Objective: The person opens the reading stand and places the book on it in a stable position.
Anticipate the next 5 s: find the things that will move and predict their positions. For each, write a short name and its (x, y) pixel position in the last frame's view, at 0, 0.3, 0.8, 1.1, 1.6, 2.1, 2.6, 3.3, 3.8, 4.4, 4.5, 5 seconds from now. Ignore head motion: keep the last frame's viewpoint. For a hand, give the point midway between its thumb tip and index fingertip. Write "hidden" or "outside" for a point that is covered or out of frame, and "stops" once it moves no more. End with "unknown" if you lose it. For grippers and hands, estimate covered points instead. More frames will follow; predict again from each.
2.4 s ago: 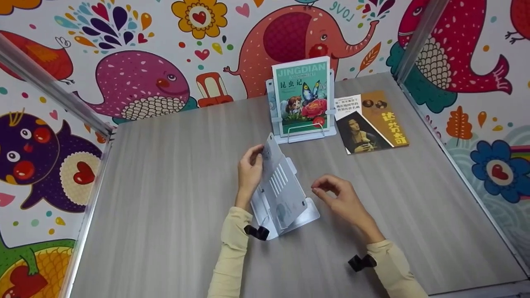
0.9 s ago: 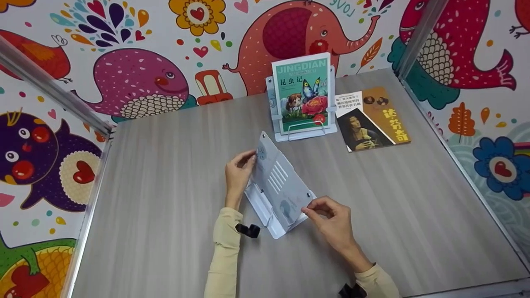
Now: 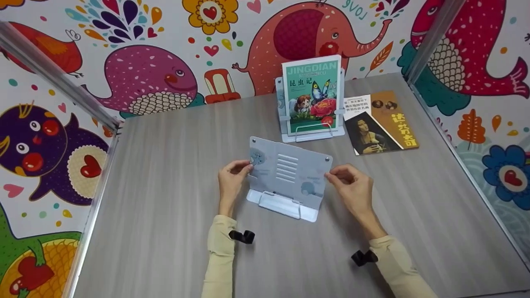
brown and white Da Vinci book: (380, 122) (380, 122) (380, 122) (380, 122) (380, 122) (380, 122) (380, 122) (380, 122) (379, 126) (394, 150) (397, 152) (415, 146)
left hand: (250, 168) (252, 175) (252, 180) (252, 181) (252, 181) (262, 178) (361, 187) (368, 164) (367, 162) (370, 174) (370, 177) (371, 181)
right hand: (328, 178) (331, 168) (331, 161) (330, 161) (329, 160) (340, 158) (381, 150) (404, 149) (414, 150) (437, 178) (438, 181) (434, 179)

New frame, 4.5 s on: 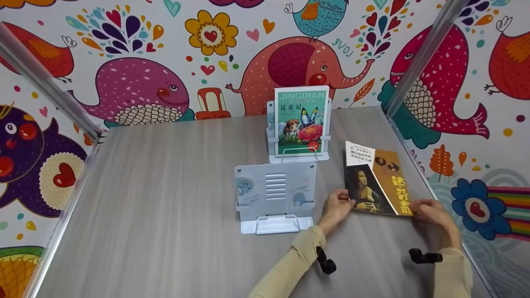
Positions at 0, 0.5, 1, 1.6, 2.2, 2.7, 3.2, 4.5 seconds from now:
brown and white Da Vinci book: (378, 180) (394, 175) (399, 174) (367, 163) (327, 161) (298, 164) (281, 167) (274, 184)
left hand: (352, 202) (353, 206) (343, 199) (313, 188) (280, 188) (256, 191) (246, 193) (244, 204)
right hand: (413, 209) (410, 207) (401, 197) (375, 189) (346, 185) (325, 187) (313, 191) (310, 201)

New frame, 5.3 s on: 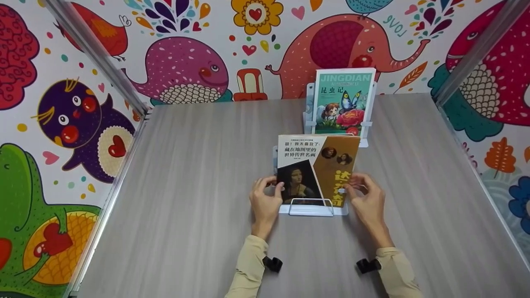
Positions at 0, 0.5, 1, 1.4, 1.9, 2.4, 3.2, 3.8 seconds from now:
pale blue metal reading stand: (312, 209) (312, 209) (311, 209) (311, 209) (294, 205) (281, 198) (272, 180) (270, 166)
brown and white Da Vinci book: (316, 170) (315, 171) (315, 172) (314, 171) (294, 167) (278, 161) (269, 143) (268, 130)
left hand: (279, 184) (275, 186) (276, 199) (277, 199) (261, 196) (249, 194) (245, 177) (245, 165)
right hand: (348, 186) (350, 188) (349, 200) (348, 199) (329, 195) (311, 187) (300, 177) (295, 170)

